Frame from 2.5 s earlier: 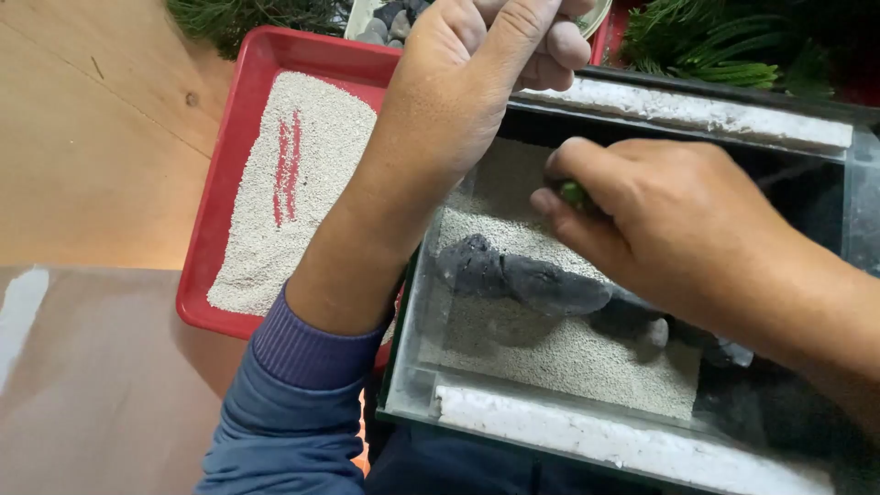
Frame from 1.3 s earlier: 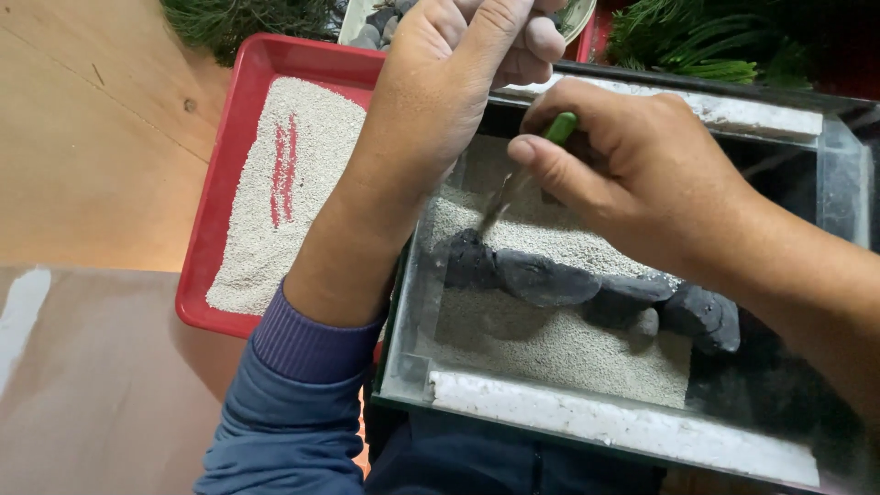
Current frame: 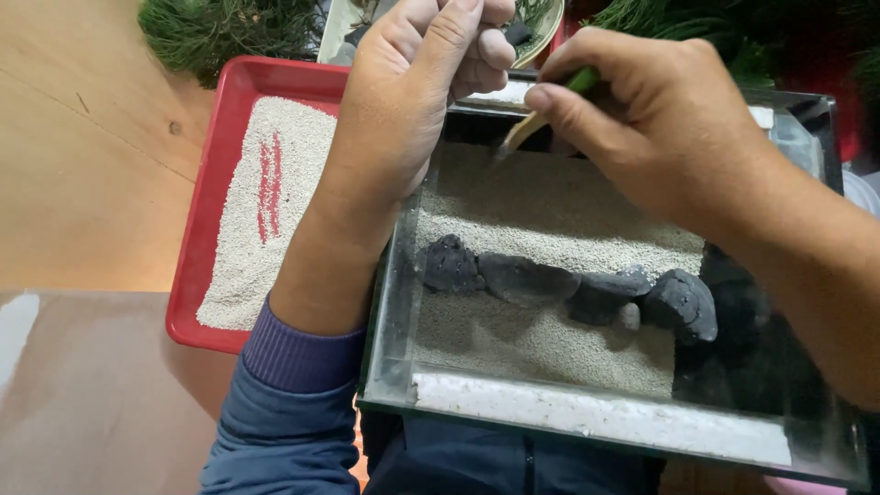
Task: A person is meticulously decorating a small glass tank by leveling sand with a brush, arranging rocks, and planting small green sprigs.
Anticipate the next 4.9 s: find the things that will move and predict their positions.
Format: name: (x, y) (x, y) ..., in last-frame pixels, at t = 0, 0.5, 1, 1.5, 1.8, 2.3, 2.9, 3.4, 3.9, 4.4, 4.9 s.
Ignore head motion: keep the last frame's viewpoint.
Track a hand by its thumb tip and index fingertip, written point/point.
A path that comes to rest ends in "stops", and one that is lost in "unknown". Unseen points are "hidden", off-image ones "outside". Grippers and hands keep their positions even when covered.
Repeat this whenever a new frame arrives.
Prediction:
wooden paintbrush with green handle tip: (533, 121) (516, 118) (509, 125) (506, 124) (574, 138) (491, 168) (541, 147) (559, 148) (655, 148) (678, 150) (523, 155)
left hand: outside/(503, 10) outside/(499, 6) outside/(502, 11) outside/(502, 12) outside/(501, 11) (463, 1)/(495, 46) (461, 5)/(495, 53) (466, 8)/(500, 54) (474, 6)/(503, 51) (472, 3)/(499, 42) (463, 2)/(501, 13)
right hand: (530, 100)/(541, 95) (511, 105)/(517, 101) (520, 123)/(532, 109) (513, 116)/(514, 103) (592, 144)/(584, 137) (513, 178)/(490, 149) (565, 150)/(553, 132) (595, 150)/(565, 144) (697, 150)/(675, 142) (718, 150)/(698, 137) (546, 167)/(539, 142)

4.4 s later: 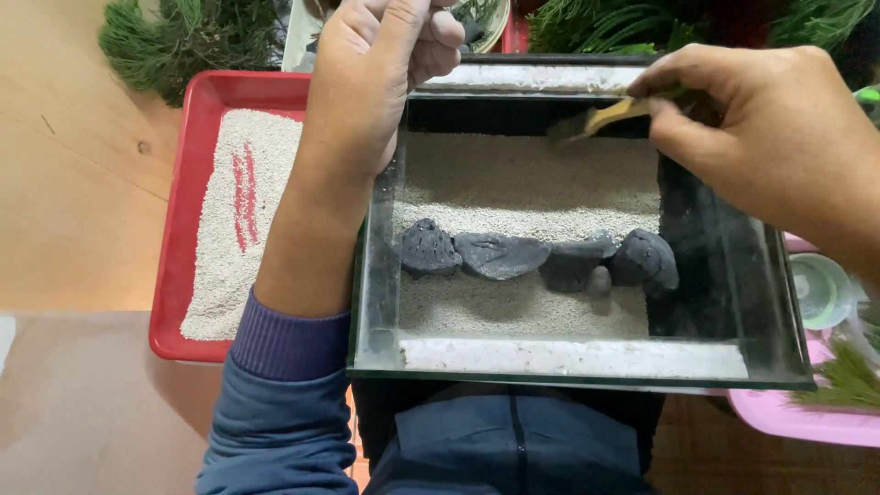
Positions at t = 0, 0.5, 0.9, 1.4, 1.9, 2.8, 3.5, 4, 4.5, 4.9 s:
wooden paintbrush with green handle tip: (622, 110) (484, 128) (595, 131) (674, 130) (689, 136) (667, 202) (623, 171) (648, 185) (659, 189) (672, 151)
left hand: outside/(448, 21) outside outside outside outside/(440, 32) (424, 0)/(443, 37) outside/(446, 34) outside/(449, 34) outside/(445, 25) outside/(447, 26)
right hand: (655, 105)/(637, 97) (505, 136)/(497, 115) (630, 145)/(611, 113) (702, 128)/(693, 111) (724, 134)/(720, 129) (723, 219)/(724, 223) (670, 192)/(635, 146) (680, 204)/(656, 170) (693, 199)/(676, 176) (683, 158)/(726, 176)

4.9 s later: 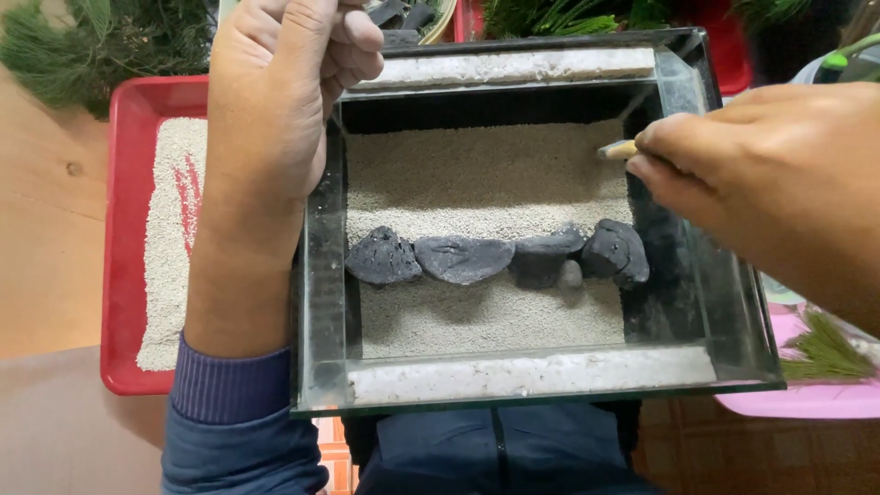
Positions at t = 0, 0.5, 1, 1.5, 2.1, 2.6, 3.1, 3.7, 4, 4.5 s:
wooden paintbrush with green handle tip: (626, 148) (568, 162) (517, 174) (507, 189) (581, 181) (610, 176) (614, 174) (531, 121) (493, 106) (505, 132)
left hand: outside/(362, 31) outside/(362, 20) outside outside/(361, 13) outside/(367, 39) outside/(364, 36) outside/(355, 33) outside/(359, 21) stops
right hand: (637, 156)/(683, 172) (604, 155)/(650, 172) (511, 197)/(509, 179) (492, 201)/(516, 187) (561, 179)/(575, 171) (607, 154)/(617, 155) (611, 158)/(624, 141) (506, 139)/(556, 123) (479, 106)/(520, 100) (495, 145)/(535, 138)

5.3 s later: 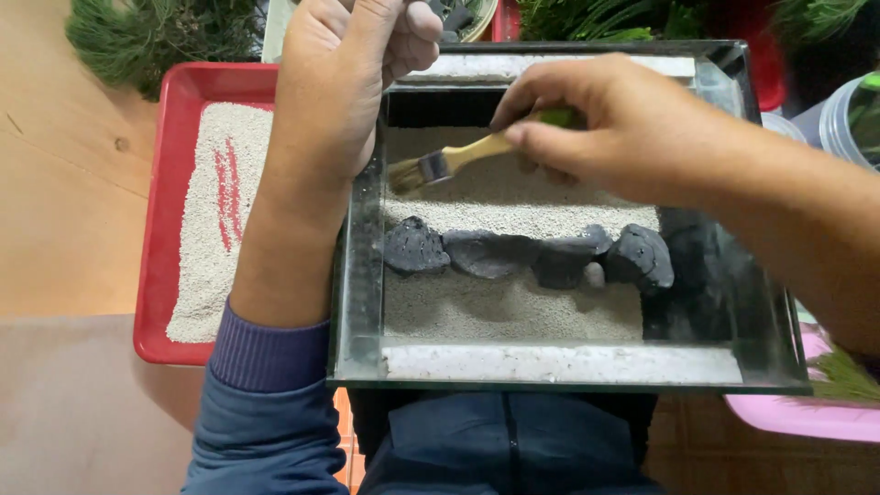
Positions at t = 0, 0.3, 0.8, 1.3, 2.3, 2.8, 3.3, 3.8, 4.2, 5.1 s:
wooden paintbrush with green handle tip: (484, 148) (547, 139) (536, 130) (645, 123) (635, 96) (611, 101) (588, 105) (633, 105) (628, 130) (665, 145)
left hand: outside/(433, 27) outside/(435, 32) outside/(434, 28) outside/(434, 30) outside outside outside outside outside outside/(424, 36)
right hand: (515, 136)/(505, 138) (571, 127)/(567, 127) (560, 116)/(550, 121) (634, 103)/(650, 118) (644, 77)/(648, 67) (606, 97)/(634, 116) (600, 100)/(610, 92) (647, 96)/(660, 86) (650, 115)/(656, 105) (666, 114)/(689, 109)

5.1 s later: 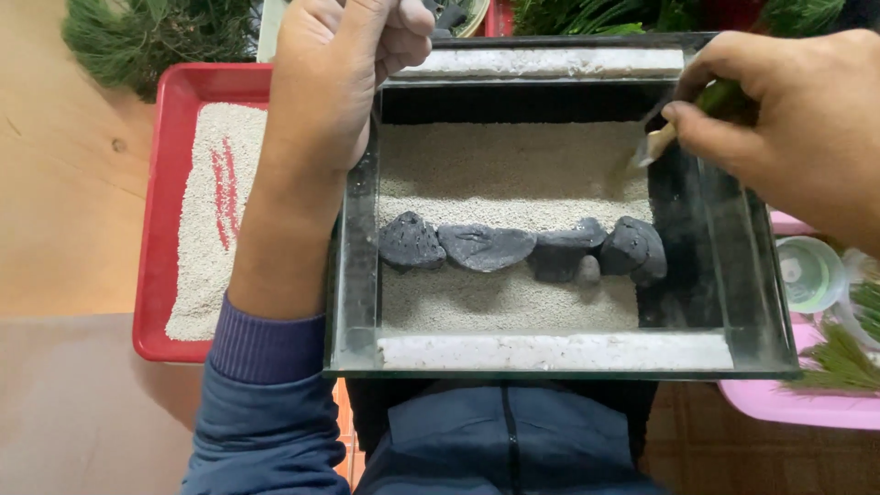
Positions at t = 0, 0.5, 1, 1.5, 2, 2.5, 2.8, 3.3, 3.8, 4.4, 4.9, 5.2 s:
wooden paintbrush with green handle tip: (665, 135) (474, 144) (462, 141) (600, 111) (494, 153) (536, 143) (523, 142) (559, 120) (545, 181) (505, 154) (529, 135) (547, 113)
left hand: outside/(424, 28) outside/(424, 17) outside outside/(421, 17) outside outside outside outside outside outside outside outside
right hand: (666, 104)/(689, 99) (488, 140)/(488, 129) (453, 141)/(456, 132) (573, 96)/(589, 86) (499, 142)/(502, 143) (555, 121)/(551, 115) (576, 147)/(559, 112) (573, 129)/(612, 133) (602, 208)/(624, 200) (591, 172)/(581, 153) (579, 156)/(594, 140) (595, 129)/(627, 124)

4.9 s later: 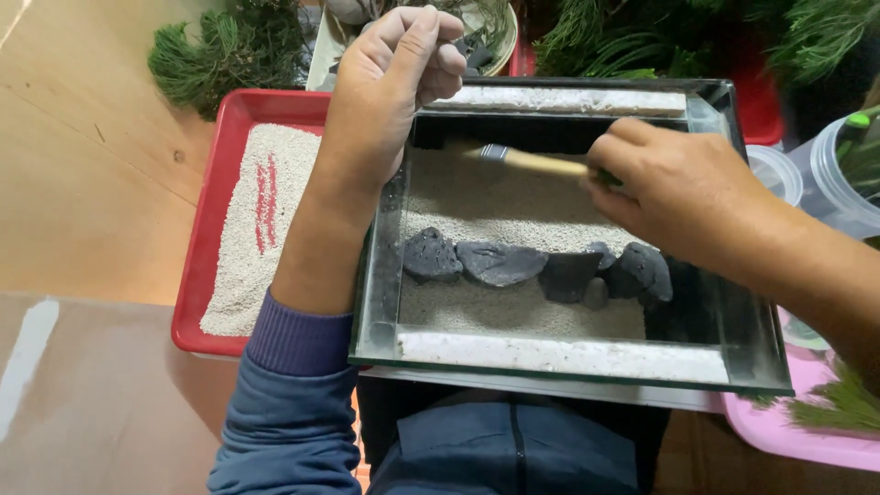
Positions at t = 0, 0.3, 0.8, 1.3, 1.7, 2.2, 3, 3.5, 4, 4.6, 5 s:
wooden paintbrush with green handle tip: (545, 164) (562, 145) (546, 189) (604, 152) (629, 206) (631, 218) (649, 178) (670, 169) (832, 151) outside outside
left hand: (431, 20)/(459, 31) (431, 17)/(460, 30) (433, 18)/(461, 32) (490, 63)/(510, 60) (548, 209)/(525, 230) (514, 277)/(517, 234) (513, 277)/(518, 214) (527, 277)/(550, 214) (539, 263)/(548, 225) (533, 251)/(540, 227) (532, 251)/(539, 226)
right hand: (590, 184)/(604, 171) (605, 161)/(634, 157) (601, 187)/(612, 170) (669, 161)/(672, 162) (670, 234)/(652, 207) (662, 230)/(690, 227) (686, 201)/(702, 212) (701, 199)/(724, 215) unknown

